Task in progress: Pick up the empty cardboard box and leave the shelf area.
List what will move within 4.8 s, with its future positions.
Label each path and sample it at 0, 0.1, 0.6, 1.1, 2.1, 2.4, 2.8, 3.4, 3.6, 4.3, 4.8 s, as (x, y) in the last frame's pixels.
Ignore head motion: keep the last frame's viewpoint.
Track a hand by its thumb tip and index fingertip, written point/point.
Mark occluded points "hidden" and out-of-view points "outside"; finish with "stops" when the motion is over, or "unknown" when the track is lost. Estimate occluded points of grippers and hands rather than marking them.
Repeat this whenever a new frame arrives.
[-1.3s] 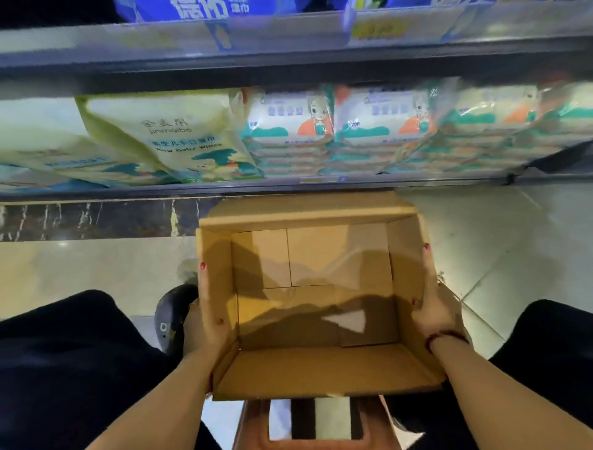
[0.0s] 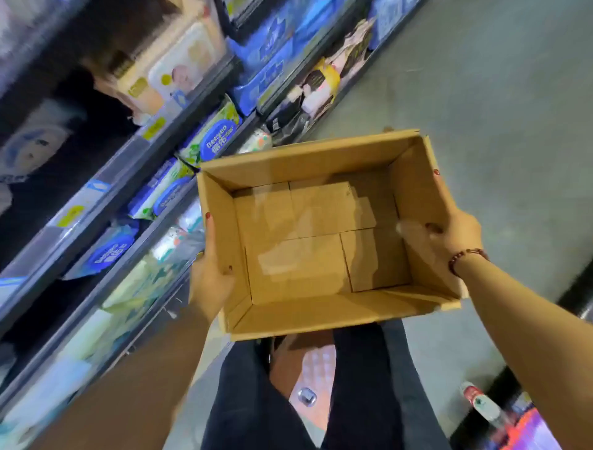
empty brown cardboard box: (324, 237) (351, 226) (537, 153) outside outside outside outside outside outside outside outside
left hand: (223, 271)/(205, 214) (239, 248)/(230, 186) (376, 116)/(417, 20) outside outside outside outside outside outside outside outside
right hand: (429, 222)/(438, 174) (463, 226)/(480, 178) outside outside outside outside outside outside outside outside outside

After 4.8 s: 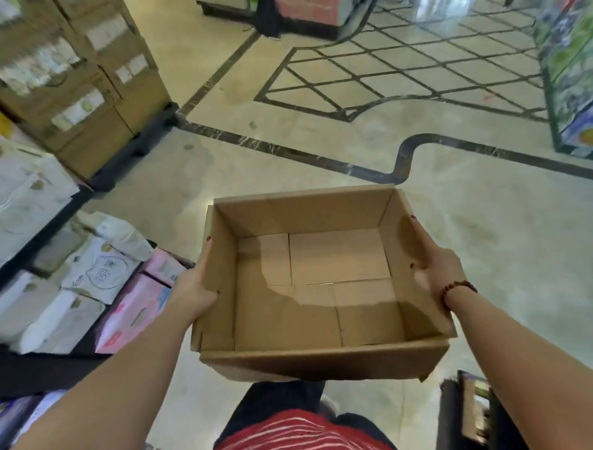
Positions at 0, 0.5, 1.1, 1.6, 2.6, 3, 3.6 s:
empty brown cardboard box: (317, 282) (296, 161) (243, 104) (178, 99) (168, 153) (183, 188) (187, 202)
left hand: (212, 292)/(209, 237) (219, 182)/(207, 136) (200, 148)/(166, 127) (157, 145)/(118, 137) (209, 169)/(197, 181) (221, 203)/(208, 211) (224, 213)/(215, 223)
right hand: (424, 260)/(415, 210) (366, 136)/(360, 103) (276, 71)/(254, 45) (193, 65)/(163, 49) (142, 136)/(120, 142) (157, 177)/(141, 183) (163, 188)/(148, 195)

